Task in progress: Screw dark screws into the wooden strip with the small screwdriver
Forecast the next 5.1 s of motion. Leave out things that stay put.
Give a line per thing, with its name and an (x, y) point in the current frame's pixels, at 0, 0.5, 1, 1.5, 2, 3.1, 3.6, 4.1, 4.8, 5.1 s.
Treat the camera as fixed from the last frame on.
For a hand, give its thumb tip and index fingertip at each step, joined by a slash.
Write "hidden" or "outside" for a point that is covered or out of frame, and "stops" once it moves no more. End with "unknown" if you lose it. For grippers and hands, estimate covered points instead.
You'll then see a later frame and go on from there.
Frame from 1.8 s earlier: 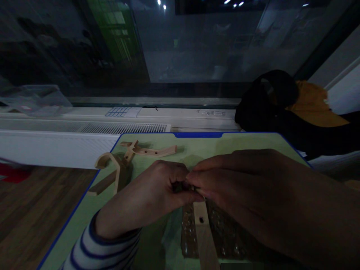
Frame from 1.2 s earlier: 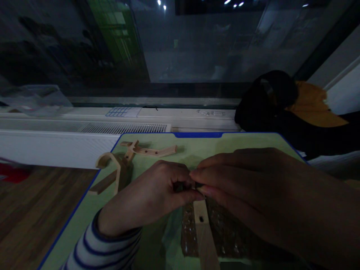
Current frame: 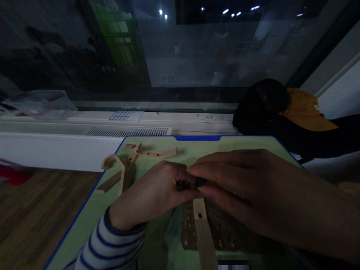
small dark-handled screwdriver: (199, 181) (196, 186) (196, 186) (196, 185) (196, 184) (196, 181) (195, 183) stops
left hand: (202, 192)/(195, 193) (200, 194)/(200, 195) (203, 195)/(201, 192) (203, 193)/(200, 190) (197, 194)/(201, 194) (199, 193)/(198, 195) (197, 192)/(195, 199) (188, 191)/(192, 194) (193, 190)/(198, 204) (189, 189)/(193, 195)
right hand: (209, 186)/(188, 174) (210, 189)/(198, 190) (206, 187)/(201, 186) (204, 182)/(204, 182) (209, 186)/(193, 183) (212, 188)/(195, 183) (215, 188)/(190, 188) (206, 189)/(192, 188) (210, 194)/(197, 192) (207, 190)/(194, 187)

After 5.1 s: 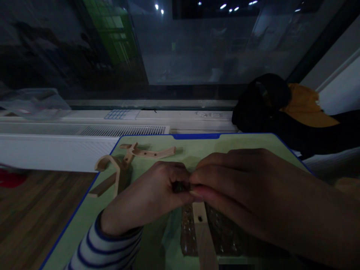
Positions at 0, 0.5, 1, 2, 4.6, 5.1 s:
small dark-handled screwdriver: (192, 187) (197, 185) (200, 187) (195, 188) hidden (191, 184)
left hand: (187, 191)/(192, 197) (199, 195)/(207, 204) (199, 196)/(195, 197) (200, 194)/(199, 202) unknown
right hand: (208, 194)/(194, 190) (214, 191)/(196, 192) (214, 194)/(188, 180) (217, 197)/(194, 192) (207, 191)/(190, 193) (203, 186)/(188, 183)

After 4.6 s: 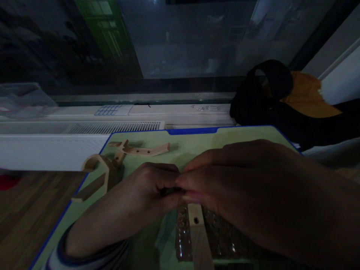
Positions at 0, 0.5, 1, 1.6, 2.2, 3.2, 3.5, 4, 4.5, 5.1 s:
small dark-handled screwdriver: hidden (183, 187) (173, 188) (188, 193) (188, 188) (185, 187) (190, 191) (186, 191) (185, 189) (183, 187)
right hand: (202, 195)/(182, 198) (197, 188)/(180, 185) (221, 197)/(191, 210) (207, 199)/(179, 187) (207, 191)/(187, 190) (203, 191)/(186, 191) (209, 201)/(180, 189) (200, 194)/(189, 196) (206, 198)/(180, 196) (200, 196)/(191, 194)

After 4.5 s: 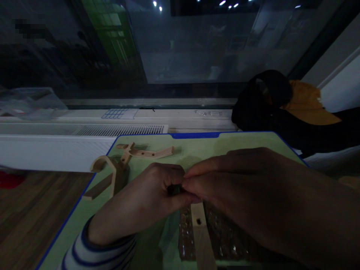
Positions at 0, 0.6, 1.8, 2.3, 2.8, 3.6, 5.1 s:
left hand: (196, 198)/(195, 203) (191, 196)/(190, 202) (189, 196)/(189, 202) (192, 197)/(195, 205) (191, 197)/(187, 205) (183, 194)/(195, 208) (192, 194)/(195, 201)
right hand: (209, 198)/(186, 195) (203, 197)/(195, 194) (203, 200)/(193, 199) (206, 193)/(186, 192) (201, 197)/(192, 193) (208, 199)/(199, 204) (209, 197)/(186, 196)

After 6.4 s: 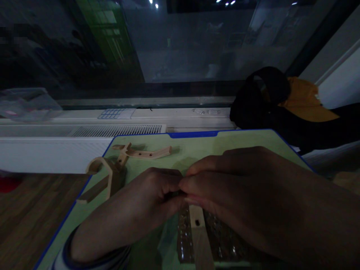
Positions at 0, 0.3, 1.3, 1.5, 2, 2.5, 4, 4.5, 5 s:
left hand: (185, 197)/(194, 211) (185, 195)/(186, 200) (181, 194)/(191, 204) (186, 195)/(191, 206) (178, 195)/(184, 203) (190, 196)/(197, 204) (189, 194)/(192, 198) (189, 194)/(190, 198) (192, 196)/(196, 198)
right hand: (203, 197)/(188, 201) (202, 196)/(189, 201) (209, 202)/(189, 195) (205, 199)/(179, 199) (203, 200)/(181, 196) (210, 199)/(181, 194) (211, 193)/(180, 183) (209, 197)/(184, 191) (207, 195)/(179, 178)

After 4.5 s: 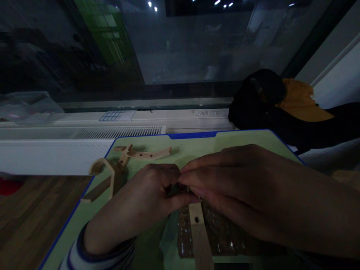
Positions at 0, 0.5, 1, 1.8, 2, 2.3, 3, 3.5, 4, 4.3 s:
left hand: (188, 193)/(189, 196) (191, 193)/(195, 196) (184, 192)/(187, 200) (194, 195)/(189, 199) (188, 195)/(187, 201) (190, 196)/(184, 203) (187, 193)/(190, 201) (191, 193)/(187, 198) (187, 196)/(194, 203) (191, 194)/(190, 201)
right hand: (206, 193)/(183, 188) (204, 192)/(178, 176) (202, 196)/(191, 196) (205, 193)/(181, 184) (208, 193)/(182, 190) (203, 194)/(179, 187) (210, 185)/(183, 182) (201, 193)/(186, 185) (198, 191)/(181, 189) (204, 194)/(180, 189)

